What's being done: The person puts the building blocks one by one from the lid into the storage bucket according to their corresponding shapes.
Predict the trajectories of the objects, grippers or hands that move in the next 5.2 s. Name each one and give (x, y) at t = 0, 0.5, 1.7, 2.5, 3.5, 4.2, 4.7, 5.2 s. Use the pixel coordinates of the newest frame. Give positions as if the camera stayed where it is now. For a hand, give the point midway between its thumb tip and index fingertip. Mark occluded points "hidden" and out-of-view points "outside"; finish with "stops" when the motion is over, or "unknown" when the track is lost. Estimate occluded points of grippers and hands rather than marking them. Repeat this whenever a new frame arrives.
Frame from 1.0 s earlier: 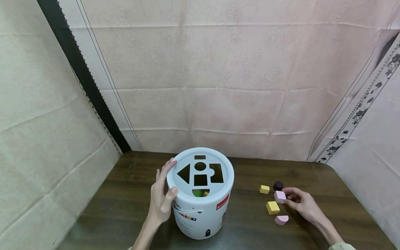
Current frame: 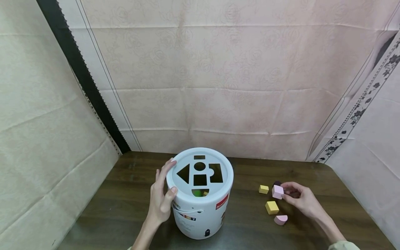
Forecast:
pink cube block: (278, 192) (275, 187) (266, 176) (254, 169) (228, 165) (210, 172) (201, 175) (200, 177)
right hand: (280, 192) (278, 187) (269, 176) (257, 169) (230, 165) (213, 172) (203, 175) (203, 176)

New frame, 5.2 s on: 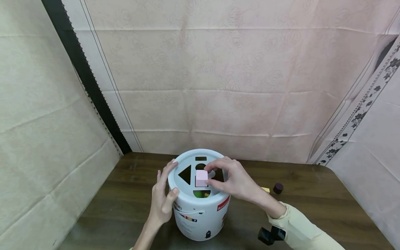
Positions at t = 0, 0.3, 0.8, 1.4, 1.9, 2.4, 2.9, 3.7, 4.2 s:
right hand: (204, 177) (204, 178) (227, 165) (277, 172) (289, 182) (290, 186) (286, 186) (280, 186) (277, 187)

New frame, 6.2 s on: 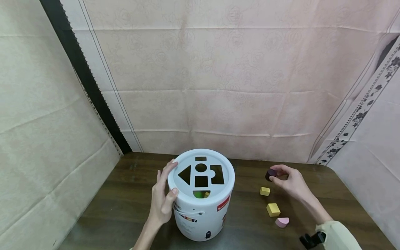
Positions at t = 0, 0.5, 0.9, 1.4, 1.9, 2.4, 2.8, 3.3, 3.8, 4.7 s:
dark purple cylinder block: (271, 175) (263, 169) (254, 163) (238, 157) (219, 157) (207, 160) (202, 163) (200, 168) hidden hidden
right hand: (269, 174) (261, 168) (252, 163) (235, 158) (217, 158) (205, 160) (201, 162) (201, 161) (233, 151) (284, 186)

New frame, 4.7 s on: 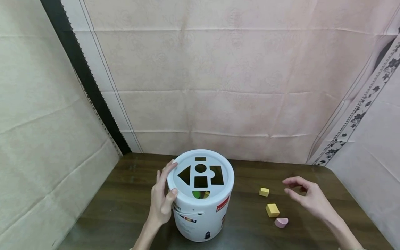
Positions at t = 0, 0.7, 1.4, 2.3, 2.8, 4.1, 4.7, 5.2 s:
pink semicircle block: (281, 222) (281, 222) (281, 223) (283, 224) (284, 217) (264, 192) (249, 186) (233, 184)
right hand: (283, 187) (286, 215) (284, 223) (284, 224) (284, 216) (267, 192) (252, 187) (235, 183)

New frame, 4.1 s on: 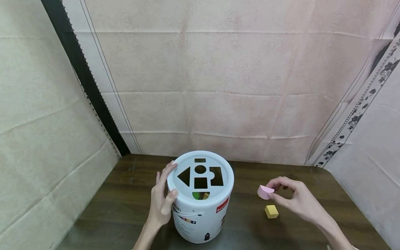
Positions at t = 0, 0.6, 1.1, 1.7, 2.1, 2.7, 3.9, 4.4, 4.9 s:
pink semicircle block: (265, 192) (251, 186) (234, 184) (217, 184) (208, 188) (201, 192) hidden hidden hidden
right hand: (267, 193) (252, 187) (235, 184) (218, 185) (209, 188) (201, 193) (276, 180) (282, 195) (278, 205)

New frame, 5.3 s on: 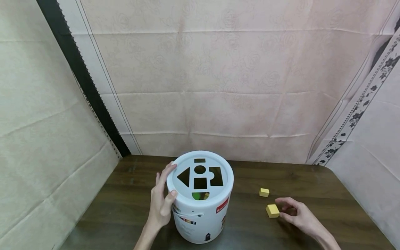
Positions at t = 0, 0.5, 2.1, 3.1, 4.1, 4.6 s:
larger yellow cube block: (273, 211) (272, 211) (271, 198) (261, 181) (239, 170) (220, 172)
right hand: (276, 208) (274, 210) (272, 198) (265, 181) (243, 170) (223, 171)

